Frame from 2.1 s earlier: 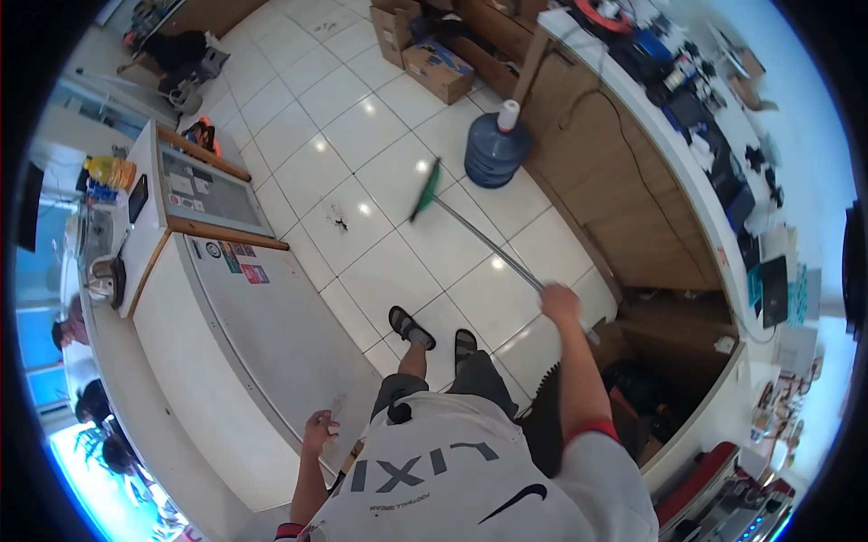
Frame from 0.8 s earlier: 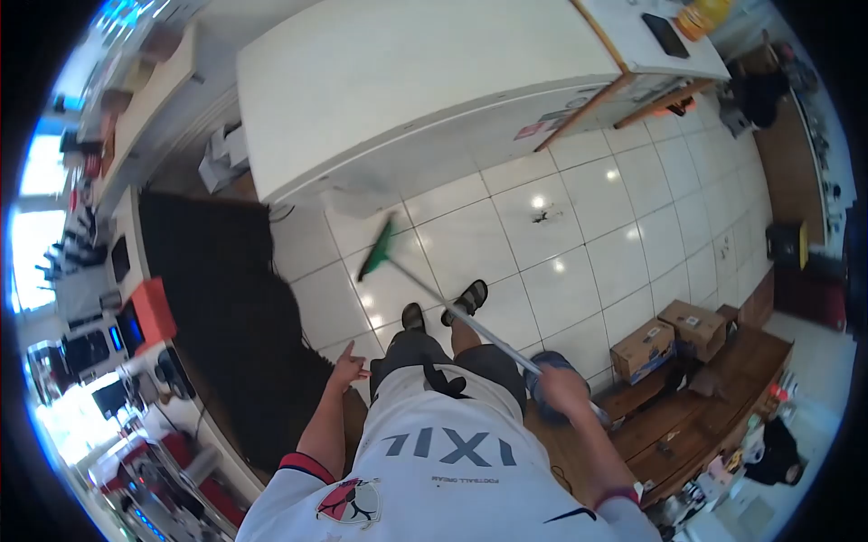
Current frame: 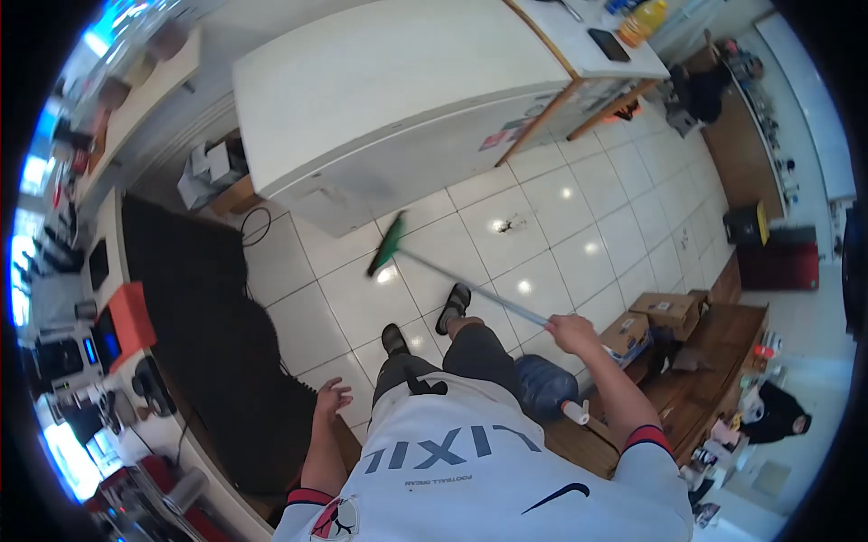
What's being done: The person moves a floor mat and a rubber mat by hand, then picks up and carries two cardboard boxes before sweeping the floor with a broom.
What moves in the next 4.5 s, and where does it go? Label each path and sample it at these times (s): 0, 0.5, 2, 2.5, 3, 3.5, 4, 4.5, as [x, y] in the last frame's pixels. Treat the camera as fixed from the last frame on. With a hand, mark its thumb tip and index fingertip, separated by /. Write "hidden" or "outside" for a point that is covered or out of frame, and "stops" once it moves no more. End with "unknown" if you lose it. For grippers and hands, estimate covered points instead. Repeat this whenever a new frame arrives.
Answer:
green broom with metal handle: [468, 285] [538, 232] [584, 201] [484, 310] [612, 309] [650, 407] [660, 376] [656, 376]
left hand: [341, 391]/[340, 379] [382, 284]/[382, 273] [493, 95]/[509, 79] [494, 95]/[512, 78] [493, 104]/[507, 89] [517, 196]/[510, 190] [621, 186]/[613, 186] [624, 191]/[617, 191]
right hand: [547, 324]/[553, 326] [586, 258]/[590, 260] [551, 220]/[544, 223] [404, 369]/[395, 376] [573, 342]/[567, 342] [639, 439]/[635, 441] [655, 404]/[651, 408] [651, 403]/[646, 406]

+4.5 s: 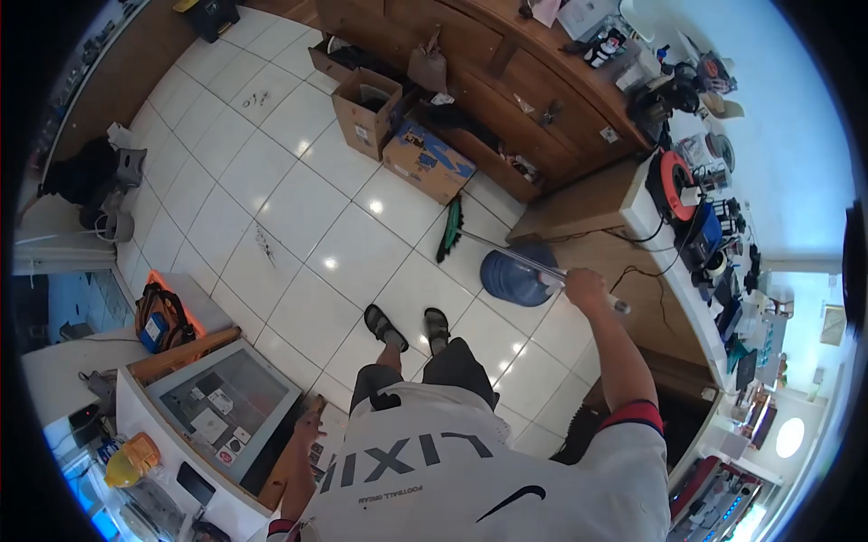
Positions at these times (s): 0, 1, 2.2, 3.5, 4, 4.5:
green broom with metal handle: [519, 257] [441, 248] [258, 370] [205, 288] [252, 387] [345, 415]
left hand: [315, 414]/[316, 410] [374, 465]/[370, 460] [459, 478]/[458, 476] [277, 485]/[279, 479] [255, 523]/[255, 511] [257, 514]/[258, 501]
right hand: [567, 281]/[570, 283] [494, 279]/[496, 279] [282, 332]/[283, 321] [237, 275]/[243, 265] [288, 391]/[296, 385] [417, 472]/[429, 466]

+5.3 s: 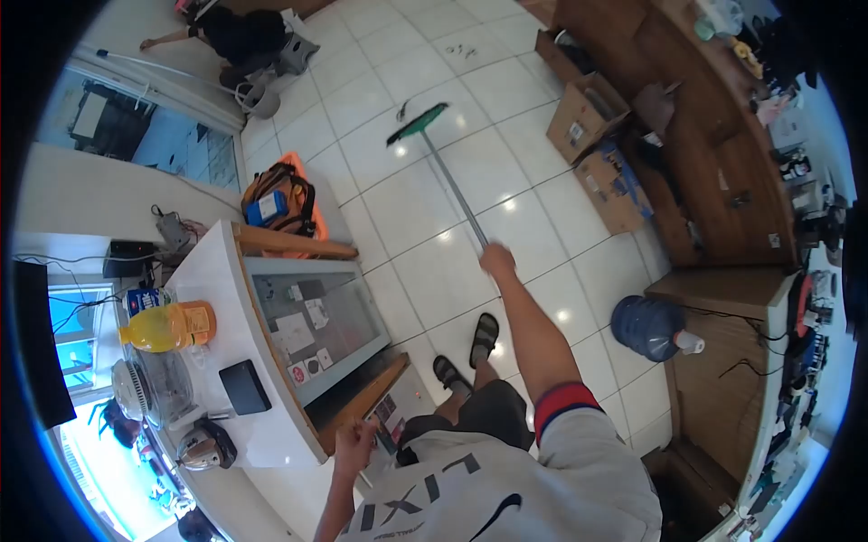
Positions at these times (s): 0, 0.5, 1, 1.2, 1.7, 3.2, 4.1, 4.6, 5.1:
green broom with metal handle: [453, 187] [596, 395] [558, 173] [532, 94] [539, 58] outside outside outside outside
left hand: [371, 426]/[371, 422] [381, 370]/[381, 374] [376, 289]/[381, 291] [369, 235]/[371, 238] [383, 161]/[385, 167] [408, 41]/[410, 51] [479, 18]/[482, 28] [497, 27]/[500, 37] [460, 84]/[463, 93]
right hand: [486, 257]/[490, 257] [616, 477]/[615, 487] [588, 226]/[590, 233] [579, 128]/[585, 138] [599, 80]/[604, 87] outside outside outside outside

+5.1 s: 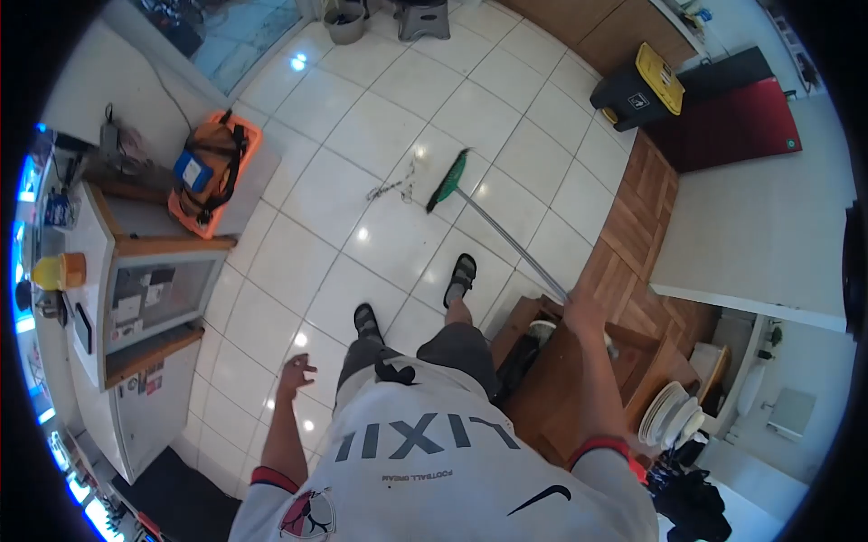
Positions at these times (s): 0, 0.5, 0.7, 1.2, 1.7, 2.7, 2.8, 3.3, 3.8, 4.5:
green broom with metal handle: [509, 240] [442, 345] [423, 279] [382, 325] [341, 275] [309, 316] [314, 351] [365, 321] [428, 185] [394, 5]
left hand: [305, 359]/[307, 357] [283, 403]/[285, 401] [259, 390]/[262, 385] [301, 432]/[305, 428] [306, 471]/[308, 467] [181, 385]/[185, 385] [180, 366]/[184, 365] [182, 301]/[188, 298] [176, 234]/[180, 232] outside
right hand: [568, 301]/[570, 304] [478, 415]/[479, 412] [457, 349]/[460, 349] [477, 395]/[482, 386] [405, 260]/[410, 258] [349, 413]/[360, 412] [341, 459]/[350, 458] [367, 405]/[374, 408] [430, 223]/[437, 228] [394, 17]/[396, 23]

